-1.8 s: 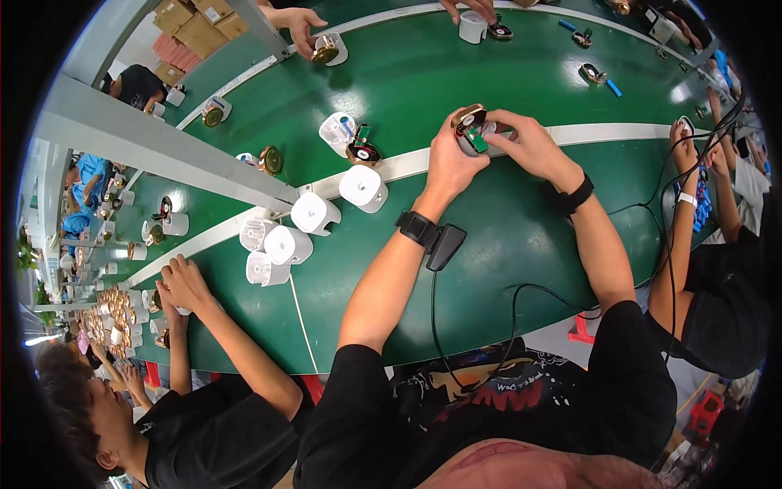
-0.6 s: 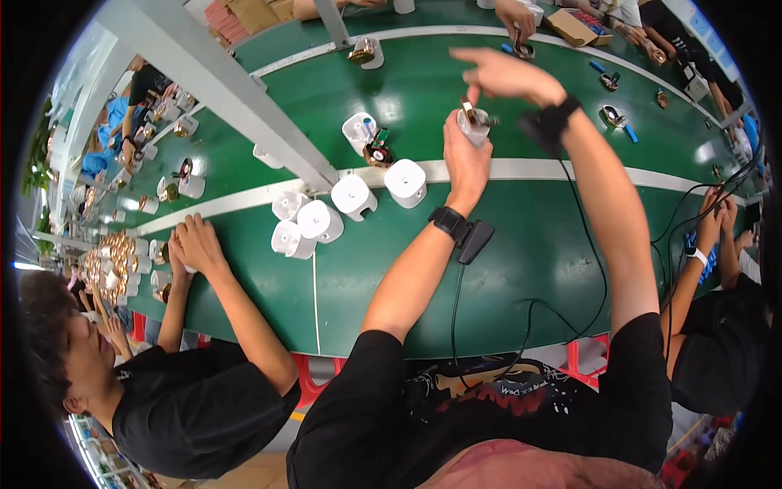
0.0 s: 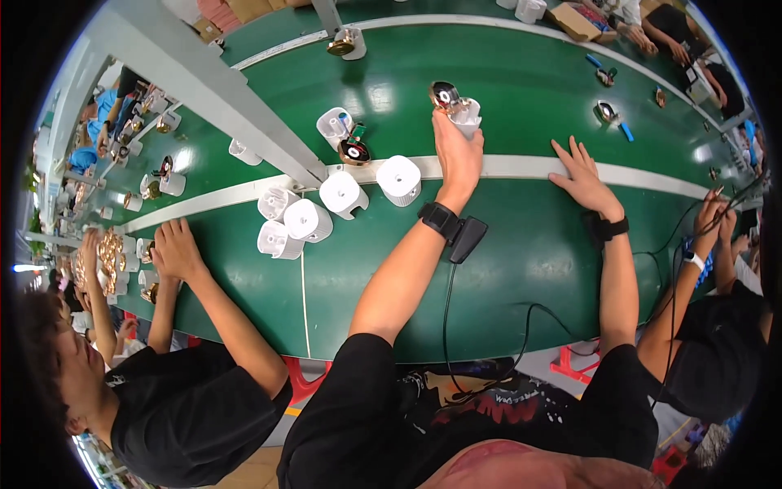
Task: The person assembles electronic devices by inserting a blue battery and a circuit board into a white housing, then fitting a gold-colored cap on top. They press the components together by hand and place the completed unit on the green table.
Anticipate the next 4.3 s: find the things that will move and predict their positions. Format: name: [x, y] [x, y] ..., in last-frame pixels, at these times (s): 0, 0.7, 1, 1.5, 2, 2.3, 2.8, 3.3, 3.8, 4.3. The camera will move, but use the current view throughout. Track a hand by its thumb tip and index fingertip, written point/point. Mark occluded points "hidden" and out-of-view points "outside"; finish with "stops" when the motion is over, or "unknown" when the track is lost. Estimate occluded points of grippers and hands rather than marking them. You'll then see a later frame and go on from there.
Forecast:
white housing with gold cap and circuit board: [461, 112] [443, 112] [426, 109] [414, 113] stops
white plastic housing: [398, 180] [398, 180] [398, 180] [398, 180] [398, 180] [393, 165] [500, 146] [513, 144] [520, 149] [522, 158]
gold cap with circuit board and blue battery: [606, 112] [606, 112] [606, 112] [606, 112] [606, 112] [599, 114] [551, 129] [591, 118] [591, 122] [552, 130]
left hand: [475, 133]/[447, 109] [468, 133]/[434, 107] [458, 125]/[411, 98] [470, 133]/[415, 105] [505, 177]/[511, 163] [411, 170]/[411, 155] [506, 161]/[490, 124] [516, 163]/[506, 122] [515, 176]/[524, 133] [517, 180]/[520, 139]
right hand: [551, 175]/[553, 143] [529, 150]/[521, 148] [523, 153]/[523, 148] [579, 145]/[581, 131] [597, 125]/[601, 113] [594, 129]/[593, 124] [552, 131]/[545, 120] [552, 125]/[551, 119] [540, 136]/[533, 123] [537, 136]/[523, 126]

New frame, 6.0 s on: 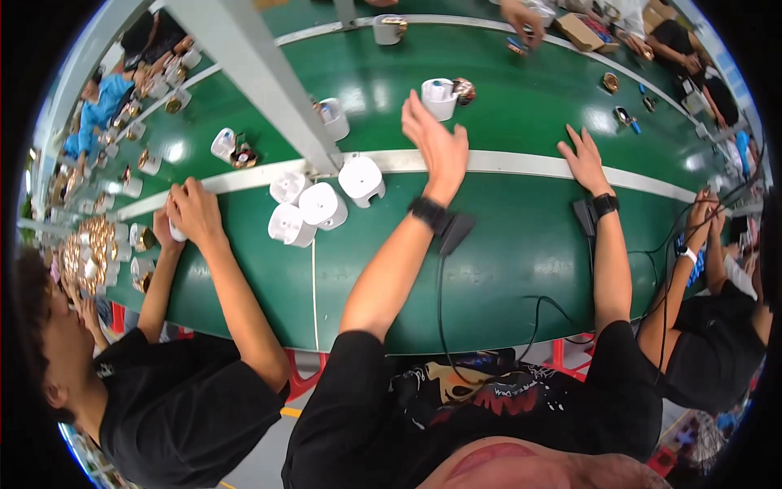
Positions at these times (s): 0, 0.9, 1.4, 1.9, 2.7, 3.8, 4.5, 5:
white plastic housing: [362, 180] [369, 188] [401, 211] [474, 147] [491, 155] [493, 158] [488, 147] [447, 107]
gold cap with circuit board and blue battery: [623, 116] [599, 114] [600, 129] [558, 150] [578, 150] [508, 149] [499, 180] [471, 137]
left hand: [455, 126]/[430, 96] [367, 211]/[372, 170] [401, 238]/[405, 194] [484, 168]/[464, 133] [497, 178]/[483, 136] [504, 179]/[487, 140] [484, 164]/[475, 128] [439, 128]/[417, 94]
right hand: [553, 157]/[559, 134] [607, 128]/[610, 119] [607, 120]/[600, 120] [523, 144]/[524, 143] [527, 147]/[527, 137] [504, 170]/[504, 157] [523, 175]/[512, 143] [691, 352]/[658, 330]

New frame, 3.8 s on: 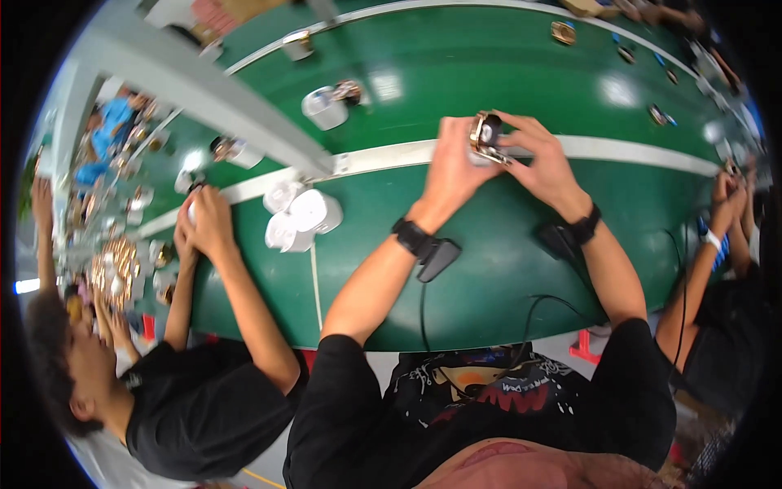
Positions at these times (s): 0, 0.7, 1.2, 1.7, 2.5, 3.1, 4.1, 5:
white plastic housing: [481, 144] [476, 132] [435, 94] [433, 98] [450, 94] stops
white plastic housing: [315, 211] [315, 211] [315, 211] [315, 211] [315, 211] [343, 209] [533, 131] [562, 146]
gold cap with circuit board and blue battery: [489, 134] [488, 167] [459, 124] stops
gold cap with circuit board and blue battery: [659, 115] [659, 115] [659, 115] [659, 115] [659, 115] [645, 121] [674, 137] [696, 159]
left hand: [501, 164]/[477, 124] [479, 148]/[464, 112] [430, 115]/[401, 84] [424, 119]/[398, 87] [401, 182]/[373, 140] [356, 213]/[335, 176] [532, 151]/[516, 111] [548, 173]/[549, 135]
right hand: [498, 155]/[497, 141] [521, 158]/[505, 124] [678, 395]/[625, 376] [683, 450]/[597, 448] [655, 133]/[659, 124] [633, 118]/[628, 118] [568, 123]/[568, 113] [581, 139]/[585, 133]

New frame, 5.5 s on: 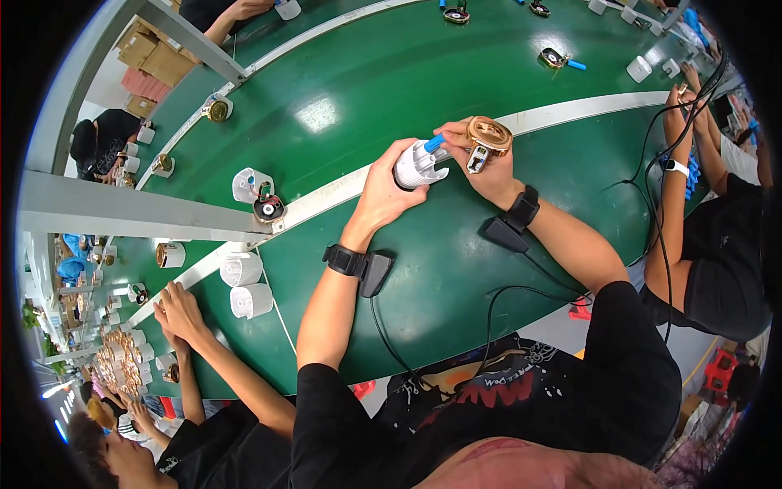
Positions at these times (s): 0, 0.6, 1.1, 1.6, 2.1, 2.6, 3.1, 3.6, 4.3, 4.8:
white plastic housing: [419, 165] [422, 170] [414, 166] [365, 133] [302, 167] stops
white plastic housing: [250, 301] [250, 301] [250, 301] [250, 301] [250, 301] [250, 305] [435, 141] [417, 139] [426, 142] [431, 141]
gold cap with circuit board and blue battery: [487, 138] [484, 144] [414, 171] [401, 116] [324, 144] stops
gold cap with circuit board and blue battery: [552, 57] [552, 57] [552, 57] [532, 66] [537, 67] [510, 105] [512, 116] [478, 103] [482, 121] [480, 126]
left hand: [426, 187]/[420, 146] [422, 195]/[426, 151] [423, 197]/[425, 152] [386, 153]/[357, 121] [329, 184]/[296, 165] [275, 289]/[238, 293] [448, 163]/[422, 125] [438, 145]/[404, 119] [440, 150]/[416, 120] [439, 153]/[420, 118]
right hand: [444, 145]/[442, 136] [441, 166]/[433, 150] [446, 173]/[427, 155] [542, 73]/[538, 55] [545, 76]/[550, 74] [509, 98]/[500, 96] [473, 133]/[475, 128] [445, 132]/[454, 128] [456, 141]/[460, 138] [456, 141]/[458, 133]

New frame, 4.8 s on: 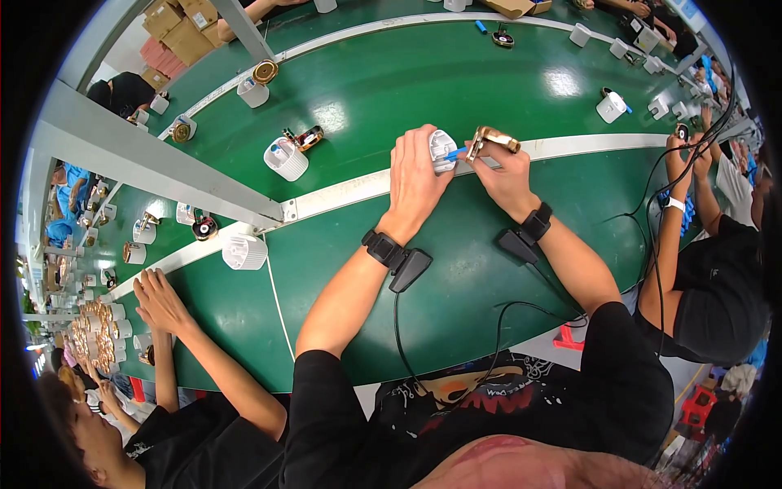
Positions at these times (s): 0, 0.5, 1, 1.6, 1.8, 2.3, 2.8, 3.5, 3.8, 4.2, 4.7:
white plastic housing: [441, 150] [426, 148] [416, 147] [339, 133] [325, 141] stops
white plastic housing: [244, 252] [244, 252] [244, 252] [244, 252] [244, 252] [239, 254] [390, 218] [449, 197] [468, 168] [478, 168] [497, 174]
gold cap with circuit board and blue battery: [494, 141] [456, 135] [459, 135] [379, 129] [357, 144] stops
gold cap with circuit board and blue battery: [606, 93] [606, 93] [606, 93] [606, 93] [606, 93] [606, 93] [605, 93] [604, 98] [620, 114] [574, 133] [585, 145]
left hand: [446, 165]/[433, 127] [442, 159]/[424, 123] [443, 154]/[420, 121] [372, 141]/[328, 120] [359, 190]/[319, 160] [257, 252]/[222, 254] [402, 237]/[370, 203] [464, 221]/[442, 180] [475, 189]/[449, 155] [482, 187]/[461, 146] [495, 199]/[490, 153]
right hand: [465, 155]/[467, 147] [455, 164]/[447, 146] [454, 164]/[442, 146] [513, 140]/[505, 105] [587, 120]/[588, 111] [608, 118]/[624, 109] [614, 119]/[617, 102] [601, 111]/[593, 103] [614, 109]/[605, 104] [529, 120]/[525, 113] [519, 155]/[523, 144]

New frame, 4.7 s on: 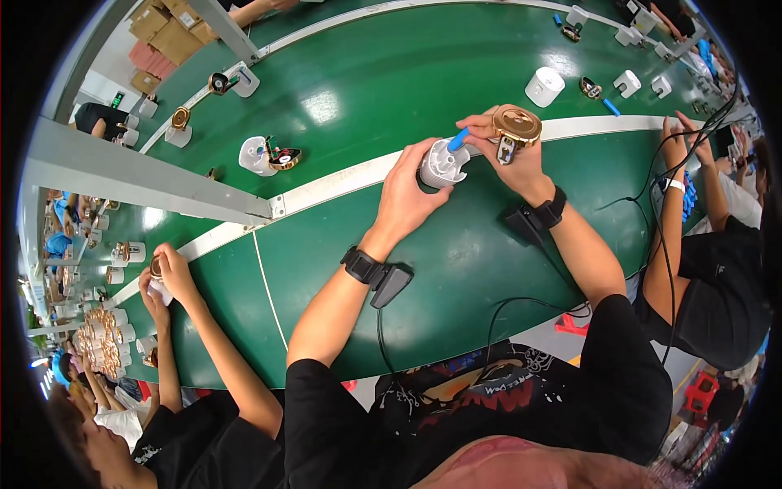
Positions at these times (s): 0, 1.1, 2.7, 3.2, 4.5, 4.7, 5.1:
white plastic housing: [442, 165] [454, 165] [343, 123] stops
white plastic housing: [544, 86] [544, 86] [480, 135] [485, 142] stops
gold cap with circuit board and blue battery: [514, 128] [481, 160] [374, 96] stops
gold cap with circuit board and blue battery: [590, 88] [590, 88] [527, 113] [533, 121] [522, 136] stops
left hand: [449, 189]/[439, 143] [447, 189]/[437, 142] [460, 160]/[444, 122] [470, 166]/[455, 121] [473, 165]/[458, 125] [471, 166]/[451, 126] [465, 159]/[444, 121]
right hand: [466, 142]/[468, 132] [474, 181]/[458, 144] [492, 123]/[486, 115] [485, 142]/[490, 135] [475, 163]/[471, 145] [473, 165]/[479, 156] [476, 171]/[481, 165]

